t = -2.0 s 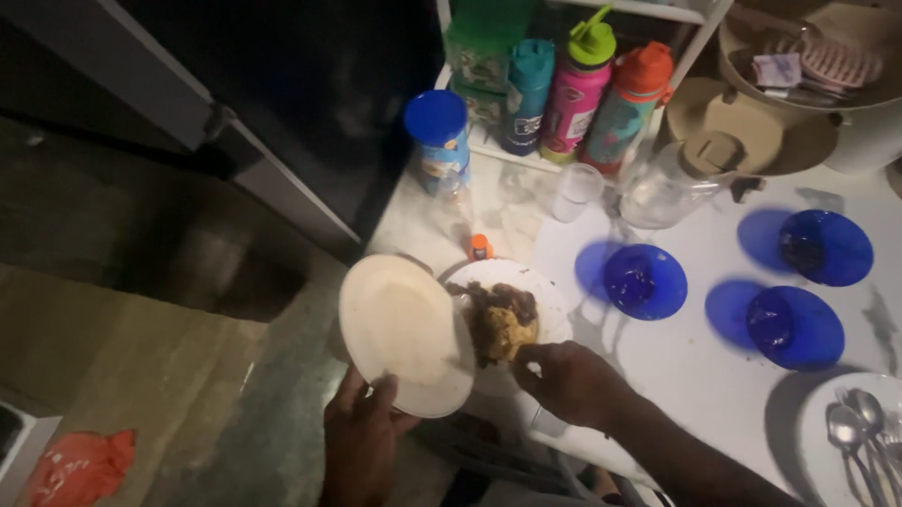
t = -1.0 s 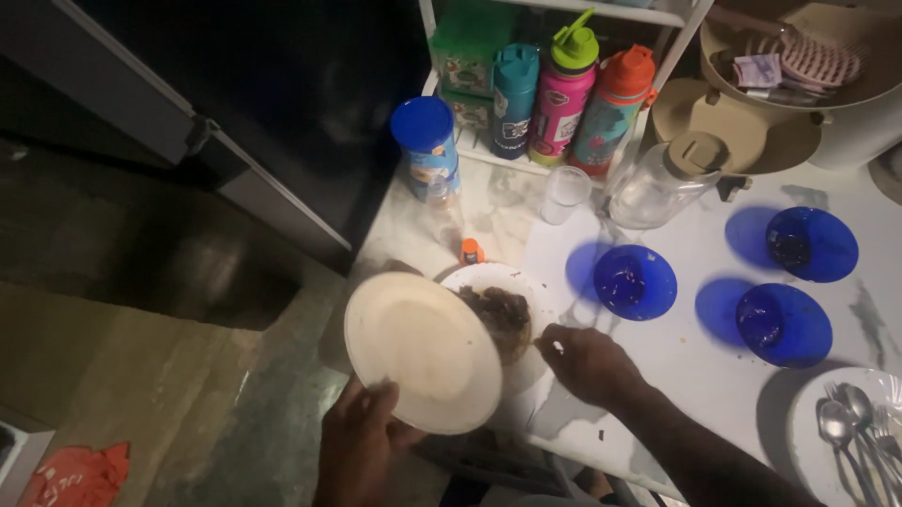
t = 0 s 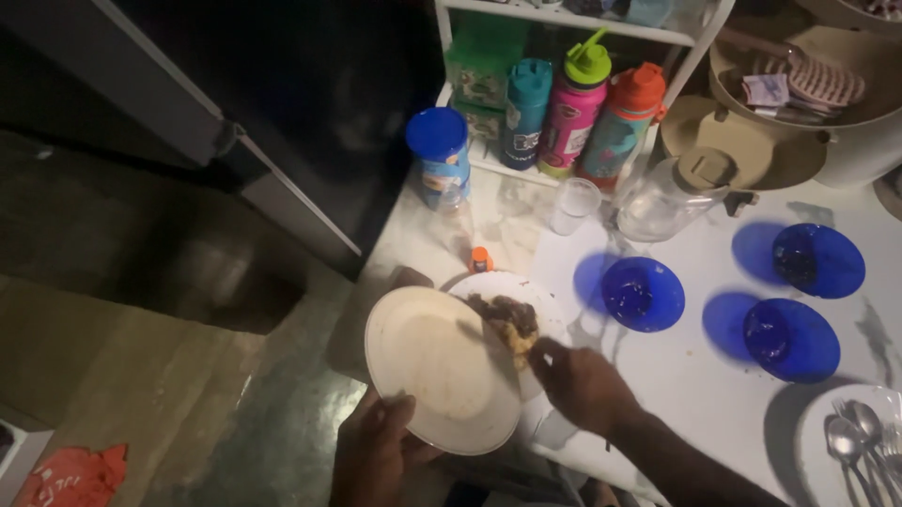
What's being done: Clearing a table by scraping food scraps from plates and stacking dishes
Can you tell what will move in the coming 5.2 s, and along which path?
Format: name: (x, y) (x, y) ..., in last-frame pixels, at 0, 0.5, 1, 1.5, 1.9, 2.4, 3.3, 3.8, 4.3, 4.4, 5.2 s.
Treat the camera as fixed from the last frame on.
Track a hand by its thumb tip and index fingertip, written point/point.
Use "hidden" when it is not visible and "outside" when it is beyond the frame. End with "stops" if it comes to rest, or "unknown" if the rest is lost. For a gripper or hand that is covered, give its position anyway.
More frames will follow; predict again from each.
cream plate: (441, 370) (421, 372) (435, 364) (455, 355) (504, 357) (662, 426) (704, 427) (718, 432) (687, 436) (705, 433) (705, 433)
metal spoon: (527, 346) (534, 328) (553, 347) (565, 361) (583, 361) (742, 417) (883, 452) (841, 444) hidden hidden hidden
white plate with cutlery: (865, 453) (865, 453) (865, 453) (865, 453) (865, 453) (865, 453) (865, 453) (838, 464) (841, 464) (840, 466) (828, 474)
left hand: (412, 403)/(409, 369) (391, 403)/(385, 374) (399, 398)/(393, 366) (390, 376)/(394, 362) (419, 371)/(418, 360) (547, 414)/(538, 388) (584, 410)/(574, 395) (594, 418)/(584, 402) (581, 464)/(568, 443) (618, 455)/(594, 432) (733, 398)/(737, 407)
right hand: (534, 353)/(538, 359) (557, 342)/(560, 363) (574, 359)/(586, 378) (594, 378)/(593, 385) (627, 397)/(618, 396) (777, 464)/(765, 463) outside outside outside outside outside

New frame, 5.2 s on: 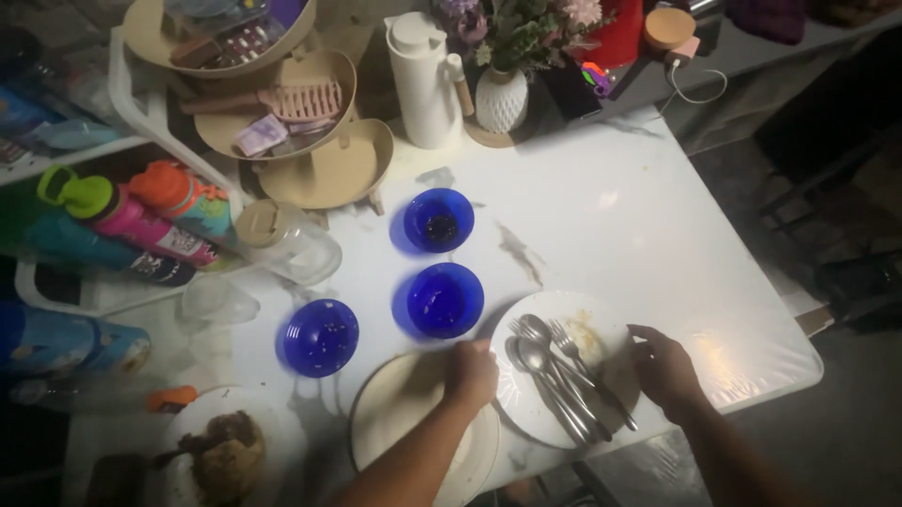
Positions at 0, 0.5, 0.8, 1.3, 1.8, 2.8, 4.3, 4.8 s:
white plate with cutlery: (565, 369) (514, 405) (468, 422) (449, 429) stops
blue glass bowl: (320, 337) (320, 337) (320, 337) (320, 337) (320, 337) (333, 345) (440, 407) (442, 405)
blue glass bowl: (445, 300) (445, 300) (445, 300) (445, 300) (445, 300) (450, 300) (440, 401) (443, 400)
left hand: (486, 352)/(493, 357) (427, 419)/(450, 410) (381, 451)/(398, 447) (369, 462)/(381, 462) (368, 456)/(377, 456) (315, 370)/(314, 366) (397, 414)/(404, 402) (375, 370)/(384, 367)
right hand: (640, 351)/(628, 329) (588, 367)/(565, 347) (524, 375)/(509, 359) (488, 386)/(474, 381) (478, 389)/(474, 384) (489, 313)/(493, 299) (502, 397)/(482, 391) (486, 285)/(475, 285)

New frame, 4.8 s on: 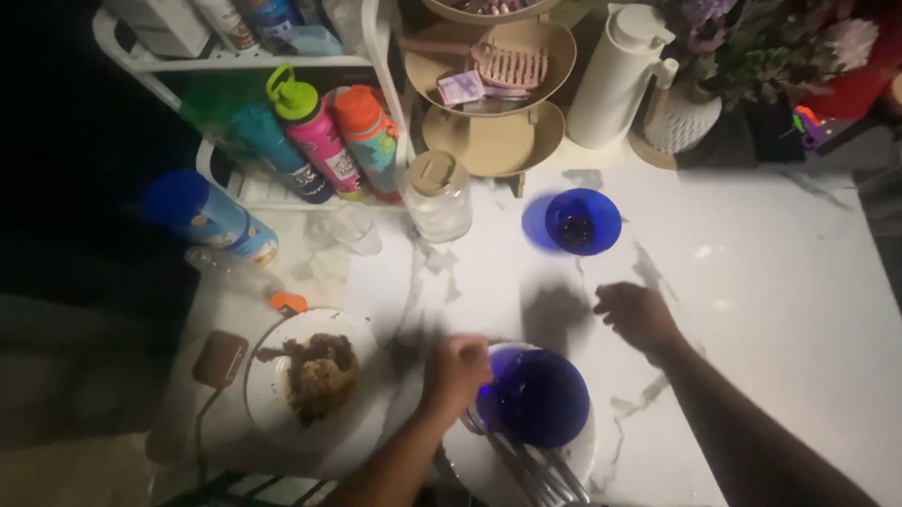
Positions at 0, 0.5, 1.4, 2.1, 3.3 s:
blue glass bowl with dark residue: (582, 221) (582, 221) (570, 256) (549, 395) (545, 398)
left hand: (486, 346)/(491, 346) (552, 235)/(535, 232) (532, 274)/(522, 265) (503, 413)/(503, 403) (481, 387)/(438, 383)
right hand: (613, 301)/(599, 297) (616, 248)/(620, 250) (608, 295)/(606, 266) (610, 414)/(595, 415) (602, 362)/(562, 383)

